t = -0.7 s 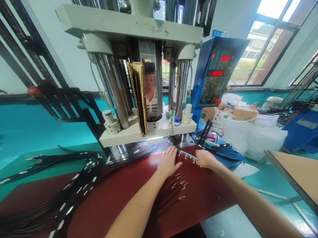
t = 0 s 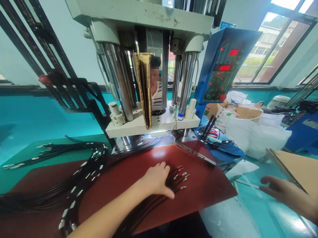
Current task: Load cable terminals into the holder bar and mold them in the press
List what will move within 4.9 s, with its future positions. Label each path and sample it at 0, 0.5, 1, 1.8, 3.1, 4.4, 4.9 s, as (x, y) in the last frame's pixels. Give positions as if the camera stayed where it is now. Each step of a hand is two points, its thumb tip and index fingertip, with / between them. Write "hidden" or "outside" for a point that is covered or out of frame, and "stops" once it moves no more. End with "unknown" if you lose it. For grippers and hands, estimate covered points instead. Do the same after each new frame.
metal holder bar: (195, 153) (195, 153) (195, 153) (195, 153) (195, 153) (176, 164) (179, 163)
bunch of black cables with terminals: (164, 185) (166, 189) (167, 186) (166, 185) (169, 191) (164, 193) (162, 192)
left hand: (173, 196)/(170, 172) (166, 192)/(167, 186) (179, 173)/(177, 179) (181, 168)/(181, 170) (183, 195)/(182, 191) (184, 184)/(184, 190) (177, 177)/(174, 176)
right hand: (258, 185)/(261, 183) (189, 167)/(186, 161) (182, 159)/(175, 155) (179, 157)/(171, 157) (182, 187)/(184, 182) (185, 174)/(179, 167) (187, 174)/(182, 166)

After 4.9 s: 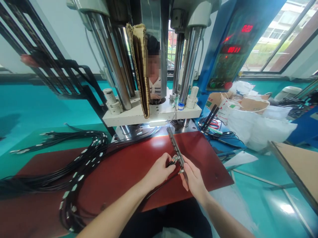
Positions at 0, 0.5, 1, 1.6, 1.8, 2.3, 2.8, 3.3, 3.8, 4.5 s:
left hand: (175, 166)/(172, 165) (179, 168)/(176, 170) (178, 165)/(173, 170) (177, 163)/(174, 169) (178, 165)/(173, 167) (181, 165)/(178, 167) (172, 152)/(169, 154) (178, 162)/(176, 162) (178, 160)/(173, 164) (176, 157)/(174, 163)

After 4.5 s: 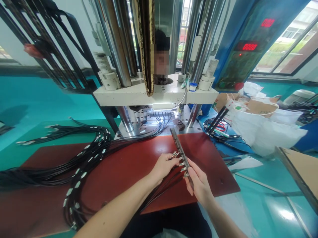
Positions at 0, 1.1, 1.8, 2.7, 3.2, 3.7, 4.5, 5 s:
metal holder bar: (182, 157) (174, 157) (176, 159) (176, 159) (173, 160) (169, 157) (163, 148) (163, 148)
bunch of black cables with terminals: (163, 182) (156, 183) (158, 182) (158, 181) (158, 179) (154, 178) (156, 158) (156, 158)
bunch of black cables with molded plugs: (150, 134) (150, 134) (150, 134) (150, 134) (150, 134) (153, 133) (158, 130) (157, 130)
left hand: (181, 160)/(179, 166) (175, 153)/(171, 159) (172, 149)/(170, 157) (166, 145)/(162, 151) (167, 149)/(164, 151) (159, 138)/(158, 135) (157, 136)/(159, 132) (155, 135)/(158, 130)
right hand: (189, 167)/(185, 158) (183, 168)/(180, 159) (186, 168)/(182, 160) (185, 167)/(181, 160) (183, 168)/(180, 159) (178, 170)/(176, 160) unknown

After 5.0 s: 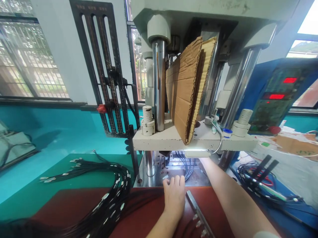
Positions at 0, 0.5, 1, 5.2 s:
bunch of black cables with terminals: (188, 229) (188, 229) (188, 229) (192, 192)
metal holder bar: hidden hidden (208, 179) (232, 212)
bunch of black cables with molded plugs: (183, 178) (192, 191) outside hidden
left hand: (180, 186)/(183, 178) (198, 192)/(194, 186) (237, 233)/outside (197, 176)/(198, 178)

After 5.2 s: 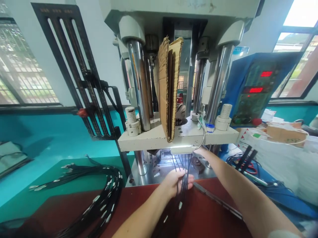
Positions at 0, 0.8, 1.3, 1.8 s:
bunch of black cables with terminals: (182, 185) (176, 180) stops
left hand: (186, 171)/(187, 172) (180, 165)/(180, 165) (174, 158)/(174, 160) (182, 162)/(183, 159)

